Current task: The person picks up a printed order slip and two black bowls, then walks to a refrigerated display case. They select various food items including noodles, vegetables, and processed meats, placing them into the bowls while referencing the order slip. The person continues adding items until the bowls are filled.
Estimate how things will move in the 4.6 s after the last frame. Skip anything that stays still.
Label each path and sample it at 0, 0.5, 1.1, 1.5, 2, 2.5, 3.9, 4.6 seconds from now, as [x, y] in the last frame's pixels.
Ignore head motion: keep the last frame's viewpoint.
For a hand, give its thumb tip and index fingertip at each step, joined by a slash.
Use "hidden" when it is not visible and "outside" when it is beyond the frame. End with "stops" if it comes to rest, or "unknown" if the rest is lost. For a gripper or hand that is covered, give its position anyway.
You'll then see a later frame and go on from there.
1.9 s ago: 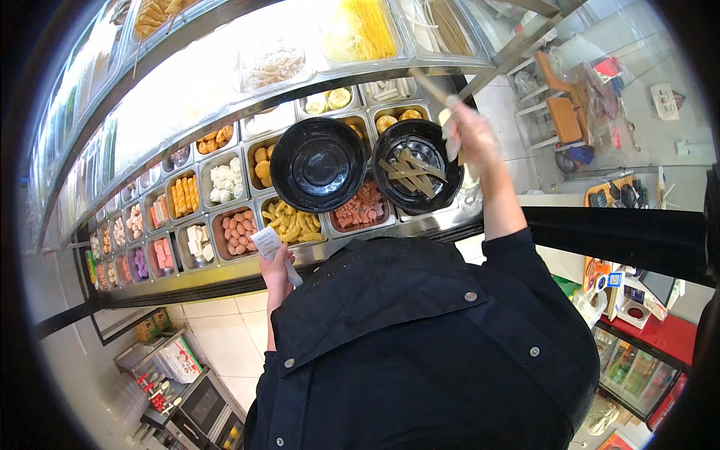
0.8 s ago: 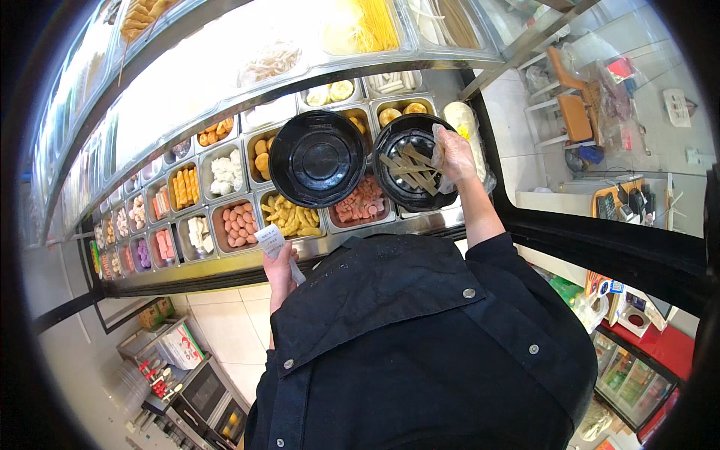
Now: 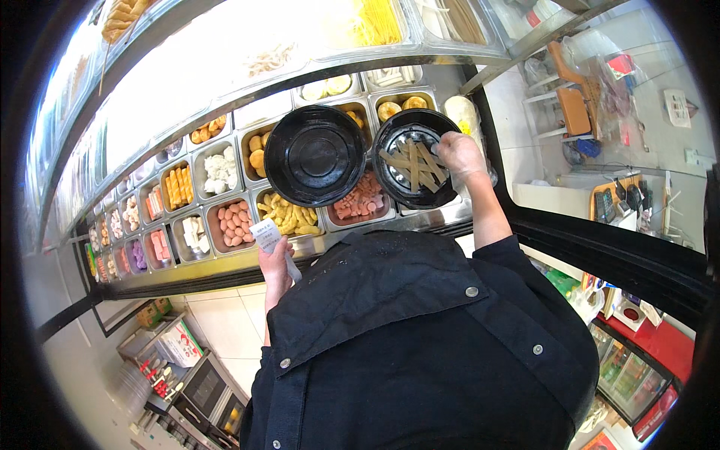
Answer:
printed order slip: [266, 234] [265, 232] [267, 231] [269, 232] [267, 231] [266, 230] [275, 267] [272, 255]
bunch of wide translucent noodles: [414, 164] [410, 164] [410, 164] [409, 161] [409, 160] [420, 148] stops
single wide translucent noodle: hidden [426, 133] [426, 135] hidden hidden hidden [470, 131] [461, 133]
left hand: [284, 238]/[276, 234] [283, 235]/[276, 232] [284, 234]/[278, 231] [285, 235]/[279, 232] [284, 233]/[278, 231] [282, 233]/[276, 230] [293, 266]/[286, 265] [290, 256]/[284, 253]
right hand: [437, 148]/[443, 147] [439, 145]/[441, 146] [431, 156]/[435, 155] [434, 151]/[439, 150] [416, 147]/[427, 144] [421, 147]/[431, 145] [464, 131]/[465, 140] [462, 132]/[463, 138]

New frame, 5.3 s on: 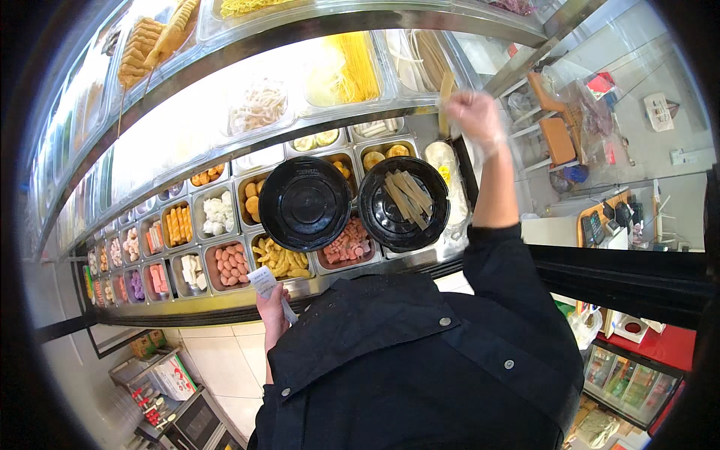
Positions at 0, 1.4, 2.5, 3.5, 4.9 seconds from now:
printed order slip: [263, 281] [261, 283] [270, 298] [211, 305] [213, 290]
left hand: [279, 283]/[272, 281] [280, 284]/[277, 278] [229, 295]/[257, 265] [204, 299]/[222, 284] [212, 302]/[208, 292]
right hand: [443, 106]/[447, 108] [412, 188]/[419, 186] [418, 180]/[421, 186] [194, 286]/[196, 278] [291, 252]/[303, 258]

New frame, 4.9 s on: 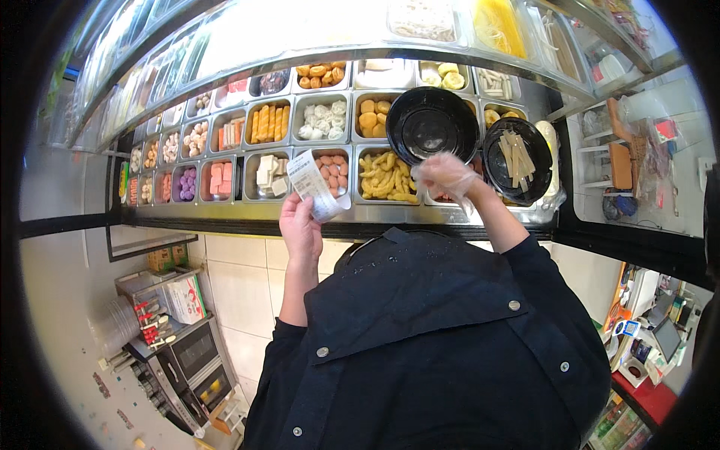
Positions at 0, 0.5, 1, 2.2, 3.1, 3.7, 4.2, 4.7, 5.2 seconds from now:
yellow fried strip: hidden hidden [383, 162] [418, 94] stops
yellow fried strip: hidden hidden hidden [397, 163] [428, 112] [412, 111] stops
yellow fried strip: hidden hidden hidden hidden hidden [383, 173] [428, 131] [422, 102] [422, 102]
right hand: [417, 167]/[422, 179] [414, 171]/[420, 175] [385, 164]/[389, 163] [401, 164]/[402, 166] [432, 116]/[435, 112] [378, 180]/[381, 175] [415, 131]/[416, 129] [384, 174]/[390, 171] [382, 174]/[389, 175]

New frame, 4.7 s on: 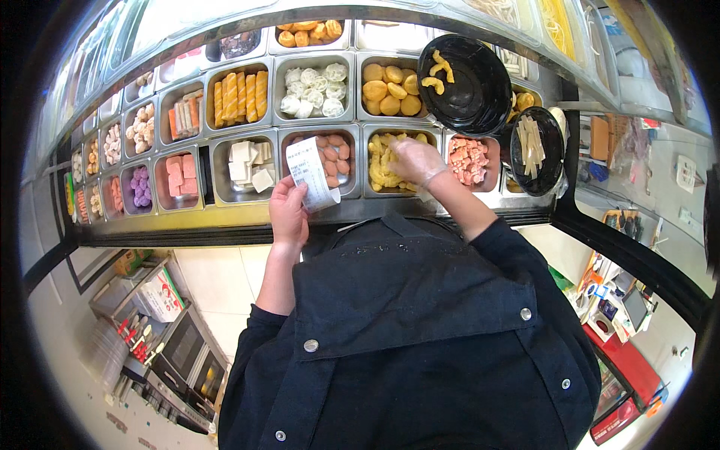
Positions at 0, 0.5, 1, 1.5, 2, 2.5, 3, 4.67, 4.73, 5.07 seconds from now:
yellow fried strip: hidden [387, 156] [417, 139] [429, 66] stops
yellow fried strip: hidden hidden hidden hidden hidden [406, 167] [424, 167] [432, 87] stops
yellow fried strip: hidden hidden hidden hidden hidden hidden [433, 163] [480, 118] [478, 115] [454, 86]
left hand: [301, 184]/[301, 175] [300, 185]/[298, 175] [294, 185]/[293, 176] [296, 183]/[294, 174] [303, 185]/[301, 175] [301, 188]/[299, 178] [302, 187]/[300, 175] [298, 190]/[294, 181] [300, 190]/[296, 181] [307, 199]/[303, 189]
right hand: [394, 157]/[399, 153] [391, 158]/[396, 156] [422, 137]/[421, 132] [482, 84]/[475, 88] [436, 167]/[440, 164] [410, 165]/[417, 162] [435, 153]/[427, 153] [481, 100]/[472, 107] [475, 97]/[469, 103] [460, 78]/[456, 80]

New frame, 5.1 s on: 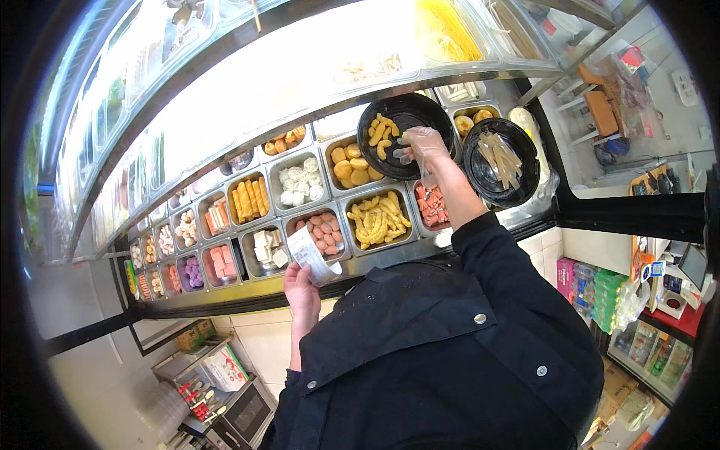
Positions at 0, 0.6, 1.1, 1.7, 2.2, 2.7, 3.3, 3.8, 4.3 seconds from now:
printed order slip: [308, 255] [335, 261] [359, 236] [365, 247] [359, 241] [359, 259] [279, 368] [260, 409] [220, 410]
left hand: [306, 265]/[302, 259] [332, 271]/[327, 264] [357, 250]/[348, 236] [355, 260]/[351, 250] [348, 259]/[344, 255] [353, 271]/[346, 260] [282, 373]/[274, 368] [262, 414]/[258, 411] [222, 413]/[220, 412]
right hand: [404, 131]/[404, 133] [436, 132]/[435, 143] [399, 184]/[403, 189] [354, 222]/[356, 228] [352, 217]/[347, 224] [374, 198]/[369, 229] [272, 306]/[268, 286] [247, 401]/[244, 392] [203, 394]/[204, 388]

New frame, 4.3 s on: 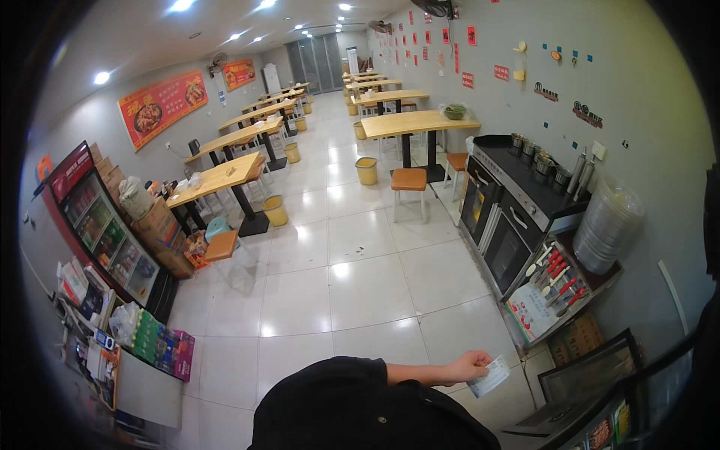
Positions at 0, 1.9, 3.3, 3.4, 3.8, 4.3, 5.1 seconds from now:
printed order slip: [489, 376] [622, 440] stops
left hand: [487, 372]/[494, 367] [625, 434]/[626, 436] stops

